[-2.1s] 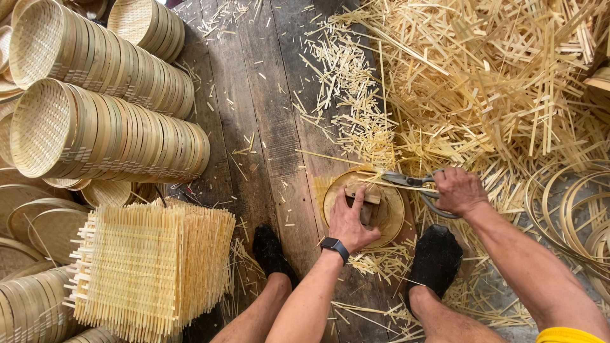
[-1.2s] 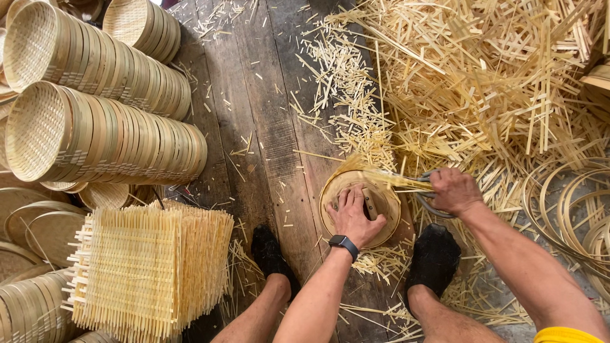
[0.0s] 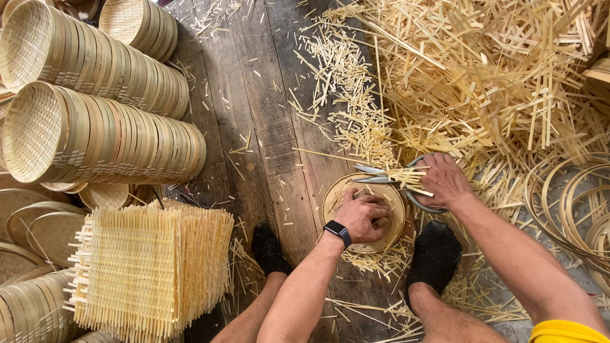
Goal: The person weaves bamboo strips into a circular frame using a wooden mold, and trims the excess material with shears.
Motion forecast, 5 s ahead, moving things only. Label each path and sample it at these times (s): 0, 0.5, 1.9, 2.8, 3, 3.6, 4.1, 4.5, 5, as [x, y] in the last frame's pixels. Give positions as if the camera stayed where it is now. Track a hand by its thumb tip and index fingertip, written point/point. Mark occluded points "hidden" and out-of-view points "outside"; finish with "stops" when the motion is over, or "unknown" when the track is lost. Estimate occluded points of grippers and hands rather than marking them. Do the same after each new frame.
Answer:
large metal shears: [400, 179] [406, 182] [460, 169] stops
round wooden mold with handle: [366, 211] [366, 215] [372, 220] [368, 222] [362, 210] [356, 200] [364, 204] [367, 194] [377, 207]
round woven bamboo tray: [364, 212] [364, 218] [374, 220] [370, 223] [363, 213] [357, 203] [357, 197] [357, 192] [347, 206]
left hand: [381, 228]/[385, 214] [386, 241]/[382, 238] [370, 178]/[363, 178] [333, 209]/[328, 209] [321, 210]/[327, 208] [344, 230]/[346, 229] [331, 213]/[329, 193] [331, 204]/[333, 187] [313, 200]/[314, 192]
right hand: [425, 201]/[439, 178] [425, 187]/[438, 176] [402, 200]/[408, 202] [404, 215]/[409, 214] [404, 214]/[403, 211] [386, 221]/[386, 227] [371, 209]/[377, 195] [359, 217]/[387, 189] [380, 220]/[389, 198]

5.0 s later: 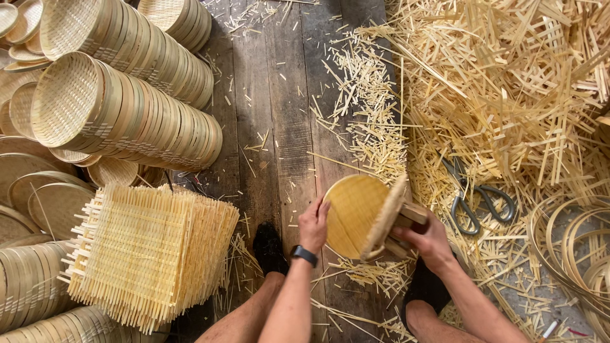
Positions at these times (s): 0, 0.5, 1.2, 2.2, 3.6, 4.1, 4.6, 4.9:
round wooden mold with handle: [391, 219] [419, 221] [358, 211] [358, 205] [358, 205] [358, 205] hidden hidden
round woven bamboo tray: [356, 216] [273, 102] [252, 28] stops
square woven bamboo mat: [127, 250] [127, 250] [127, 250] [127, 250] [135, 256] [30, 245] [356, 206] [367, 206]
left hand: [325, 206]/[325, 199] [274, 179]/[278, 180] [224, 201]/[190, 195] [174, 250]/[151, 237] [130, 290]/[130, 296] [23, 291]/[21, 302] [312, 204]/[307, 199] [326, 206]/[320, 203]
right hand: [395, 232]/[402, 213] [427, 237]/[424, 228] [392, 224]/[386, 222] [399, 233]/[392, 235] [396, 231]/[391, 233] [398, 230]/[394, 234] [406, 200]/[408, 195] [406, 209]/[411, 203]

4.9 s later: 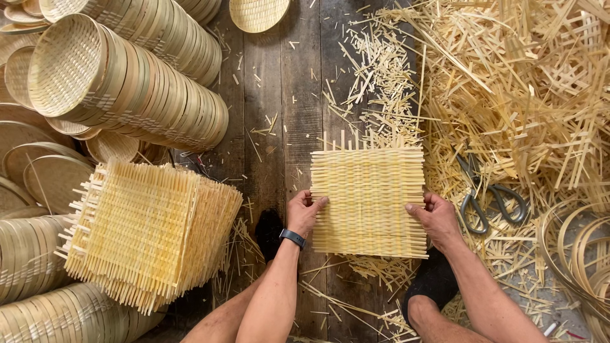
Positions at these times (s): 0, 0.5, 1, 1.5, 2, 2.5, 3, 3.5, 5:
square woven bamboo mat: [368, 201] [367, 199] [368, 197] [371, 196] [378, 191] stops
thin bamboo hoop: hidden hidden hidden hidden outside [442, 221] [431, 190] [444, 300] [378, 209]
left hand: [326, 198]/[319, 194] [324, 196]/[316, 190] [362, 247]/[374, 203] [363, 244]/[376, 203] [364, 244]/[380, 199] [383, 159]/[408, 168] [351, 177]/[370, 163] [385, 224]/[382, 247] [329, 160]/[335, 178]
right hand: [406, 207]/[412, 201] [406, 206]/[416, 200] [407, 204]/[418, 200] [411, 206]/[416, 202] [565, 267]/[574, 265] [509, 291]/[494, 282] [518, 239]/[533, 204] [412, 236]/[417, 221] [446, 177]/[436, 201]

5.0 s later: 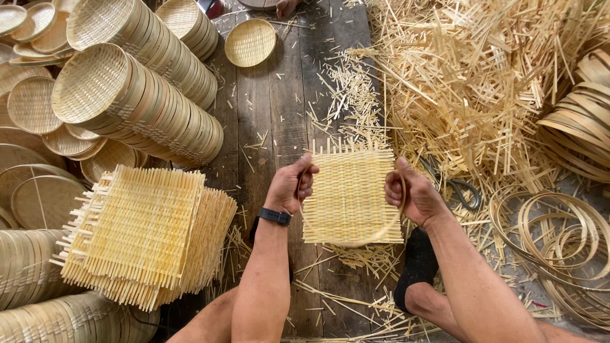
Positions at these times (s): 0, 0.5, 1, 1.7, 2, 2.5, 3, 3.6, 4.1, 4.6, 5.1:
square woven bamboo mat: [351, 195] [351, 195] [351, 195] [351, 195] [351, 195] [351, 195] [351, 195] [352, 184] [350, 181] [346, 189] [342, 193]
thin bamboo hoop: [351, 195] [337, 178] [346, 186] [345, 193] [346, 194] [345, 196] [344, 197] [350, 193] [350, 190] [346, 192] [342, 195]
left hand: [307, 157]/[313, 172] [279, 168]/[287, 179] [300, 179]/[303, 181] [309, 194]/[304, 191] [309, 195]/[305, 193] [310, 197]/[305, 195] [309, 200]/[306, 198] [340, 158]/[340, 155] [338, 155]/[338, 153] [336, 156]/[332, 163] [335, 152]/[332, 164]
right hand: [400, 162]/[395, 183] [391, 171]/[391, 195] [385, 178]/[387, 176] [381, 188]/[383, 186] [381, 185]/[384, 184] [380, 186]/[383, 185] [379, 188]/[384, 185] [338, 216]/[330, 195] [336, 222]/[330, 195] [346, 154]/[344, 155] [356, 153]/[356, 171]

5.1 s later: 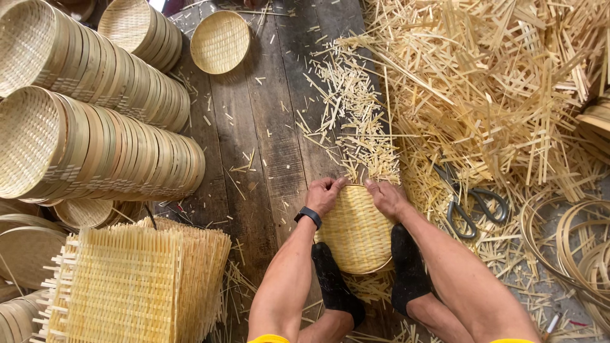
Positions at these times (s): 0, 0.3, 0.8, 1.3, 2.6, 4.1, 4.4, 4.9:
large metal shears: [467, 200] [467, 200] [467, 200] [467, 200] [473, 236] [474, 233] [436, 238] [475, 237]
round wooden mold with handle: hidden hidden hidden hidden [359, 224] [365, 228] [367, 227] [370, 230]
square woven bamboo mat: [356, 229] [354, 232] [359, 233] [356, 221] [357, 222] [366, 230] [368, 230] [371, 232]
thin bamboo hoop: [356, 229] [354, 232] [359, 233] [356, 222] [358, 224] [366, 230] [368, 230] [371, 232]
left hand: [344, 179]/[341, 192] [329, 176]/[330, 175] [315, 193]/[324, 199] [345, 201]/[335, 199] [376, 243]/[348, 207] [386, 243]/[357, 200] [386, 254]/[366, 204] [383, 258]/[371, 206]
right hand: [369, 179]/[369, 195] [348, 179]/[355, 190] [321, 193]/[329, 189] [460, 171]/[471, 161] [472, 247]/[482, 246] [452, 252]/[450, 255] [419, 250]/[421, 259] [454, 246]/[463, 258]

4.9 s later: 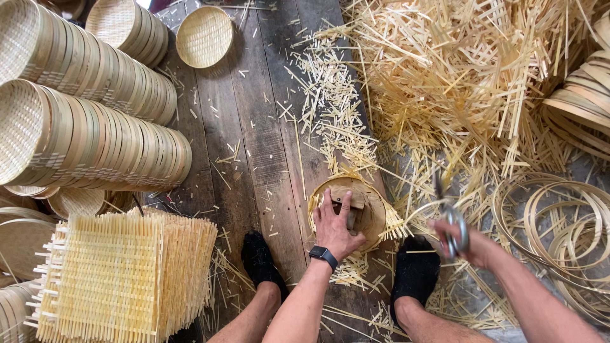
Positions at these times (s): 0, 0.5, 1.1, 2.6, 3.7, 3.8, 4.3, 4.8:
large metal shears: [449, 214] [468, 186] [425, 223] [406, 194] [399, 193] [393, 190] [403, 196] [401, 196]
left hand: [361, 236]/[348, 187] [354, 231]/[352, 195] [352, 222]/[339, 188] [365, 221]/[317, 195] [362, 232]/[332, 189] [362, 233]/[334, 189] [349, 242]/[343, 189] [366, 239]/[352, 194]
right hand: [429, 223]/[439, 236] [434, 204]/[434, 214] [420, 234]/[442, 235] [412, 201]/[428, 191] [401, 199]/[418, 190] [404, 193]/[417, 192] [417, 191]/[427, 194] [421, 201]/[429, 195]

